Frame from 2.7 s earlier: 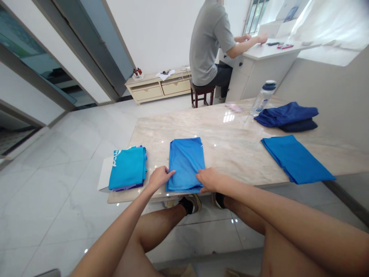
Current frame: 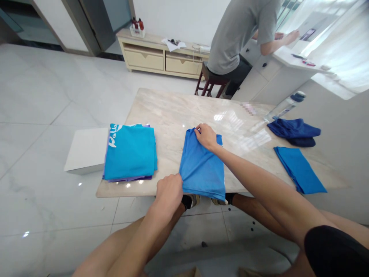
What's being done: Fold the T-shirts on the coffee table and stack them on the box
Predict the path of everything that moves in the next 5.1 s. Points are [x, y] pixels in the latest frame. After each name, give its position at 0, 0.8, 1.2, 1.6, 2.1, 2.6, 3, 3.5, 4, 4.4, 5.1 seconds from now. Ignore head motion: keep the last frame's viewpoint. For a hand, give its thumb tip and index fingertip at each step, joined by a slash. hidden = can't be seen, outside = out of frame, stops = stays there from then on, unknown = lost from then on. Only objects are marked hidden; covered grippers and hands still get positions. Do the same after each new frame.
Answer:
folded blue T-shirt: [202, 165] [199, 162] [199, 162] [199, 162] [198, 164] [217, 157] hidden [212, 222] [147, 152] [130, 152] [130, 152]
left hand: [179, 180]/[178, 183] [184, 170]/[181, 163] [184, 174]/[186, 168] [179, 147]/[175, 146] [190, 154]/[180, 160] [201, 153]/[188, 156] unknown
right hand: [196, 130]/[196, 130] [200, 157]/[200, 144] [196, 176]/[191, 165] [221, 159]/[219, 158] [208, 160]/[216, 168] [253, 150]/[246, 156] unknown

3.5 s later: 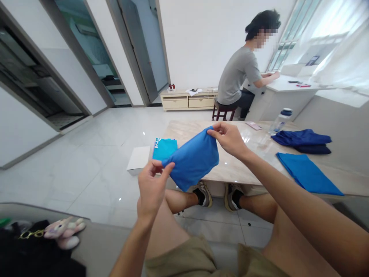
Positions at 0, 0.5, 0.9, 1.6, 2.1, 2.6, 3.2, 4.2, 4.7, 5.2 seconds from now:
folded blue T-shirt: [192, 160] [172, 150] [164, 152] stops
blue T-shirt with white PEAK logo: [307, 173] [307, 173] [307, 173] [307, 173] [307, 173] [298, 164] [298, 120] [251, 140] [274, 146] [273, 153]
left hand: [173, 162]/[165, 168] [160, 157]/[156, 163] [152, 188]/[152, 187] [187, 181]/[185, 176] unknown
right hand: [206, 130]/[208, 131] [167, 130]/[166, 128] [181, 141]/[179, 140] [295, 163]/[290, 163] [303, 177]/[305, 177] [307, 170]/[312, 174] outside outside outside outside

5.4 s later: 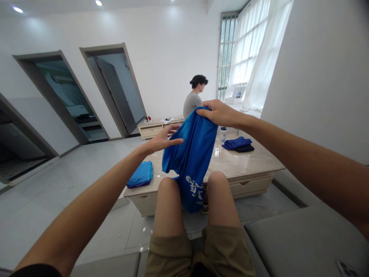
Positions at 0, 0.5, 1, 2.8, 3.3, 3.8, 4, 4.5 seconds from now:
blue T-shirt with white PEAK logo: [192, 152] [201, 159] [183, 161] [188, 161] [179, 177] [189, 176] [204, 193] [197, 196]
left hand: [184, 140]/[182, 129] [175, 153]/[169, 155] [168, 132]/[163, 136] [159, 139]/[155, 139] [174, 144]/[180, 143] [174, 146]/[174, 143] [186, 161]/[181, 161] [192, 180]/[188, 174]
right hand: [190, 113]/[199, 115] [200, 125]/[207, 123] [213, 158]/[222, 153] unknown

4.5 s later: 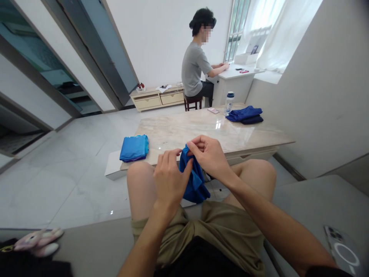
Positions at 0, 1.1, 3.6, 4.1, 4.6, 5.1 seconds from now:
blue T-shirt with white PEAK logo: [194, 177] [194, 184] [199, 160] [191, 157] [185, 130] [201, 132]
left hand: [188, 160]/[183, 153] [193, 159]/[188, 162] [170, 137]/[169, 141] [137, 127]/[144, 128] [107, 124]/[111, 122] [121, 125]/[122, 137]
right hand: [183, 142]/[189, 147] [187, 167]/[186, 157] [233, 127]/[225, 123] unknown

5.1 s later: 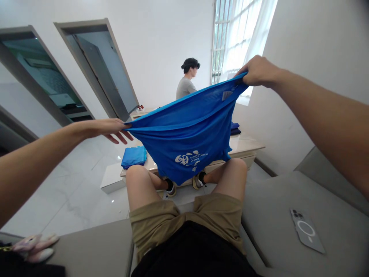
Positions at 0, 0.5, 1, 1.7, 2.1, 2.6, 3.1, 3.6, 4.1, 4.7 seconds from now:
blue T-shirt with white PEAK logo: [187, 135] [181, 138] [172, 124] [176, 137] [180, 150] [182, 153] [182, 156] stops
left hand: [135, 127]/[134, 136] [105, 108]/[107, 115] [112, 85]/[116, 86] [144, 149]/[147, 142] [150, 166]/[154, 163] [152, 185]/[155, 184] [165, 157]/[165, 154] [168, 153]/[166, 149] [166, 159]/[163, 155] [164, 160]/[163, 159]
right hand: [245, 86]/[239, 83] [247, 91]/[248, 94] [202, 76]/[201, 75] [208, 133]/[204, 130] [211, 156]/[208, 155] [213, 174]/[210, 173] [197, 153]/[196, 150] [196, 149]/[197, 145] [198, 154]/[199, 149] [208, 149]/[206, 150]

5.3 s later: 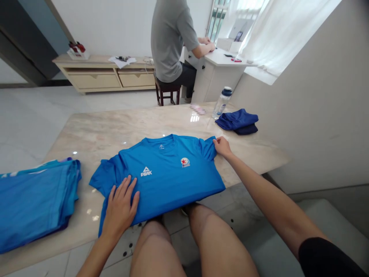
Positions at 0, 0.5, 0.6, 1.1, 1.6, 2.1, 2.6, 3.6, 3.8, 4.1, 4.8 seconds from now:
left hand: [137, 192]/[136, 178] [137, 192]/[136, 178] [136, 192]/[136, 179] [136, 192]/[137, 179] [136, 192]/[138, 179] [138, 188]/[137, 172] [107, 179]/[102, 177] [106, 176]/[103, 179] [105, 173]/[104, 175] [104, 172]/[101, 174] [151, 165]/[152, 158]
right hand: [213, 140]/[214, 142] [215, 149]/[218, 150] [215, 147]/[217, 148] [215, 142]/[214, 138] [193, 140]/[189, 137] [182, 164]/[182, 153] stops

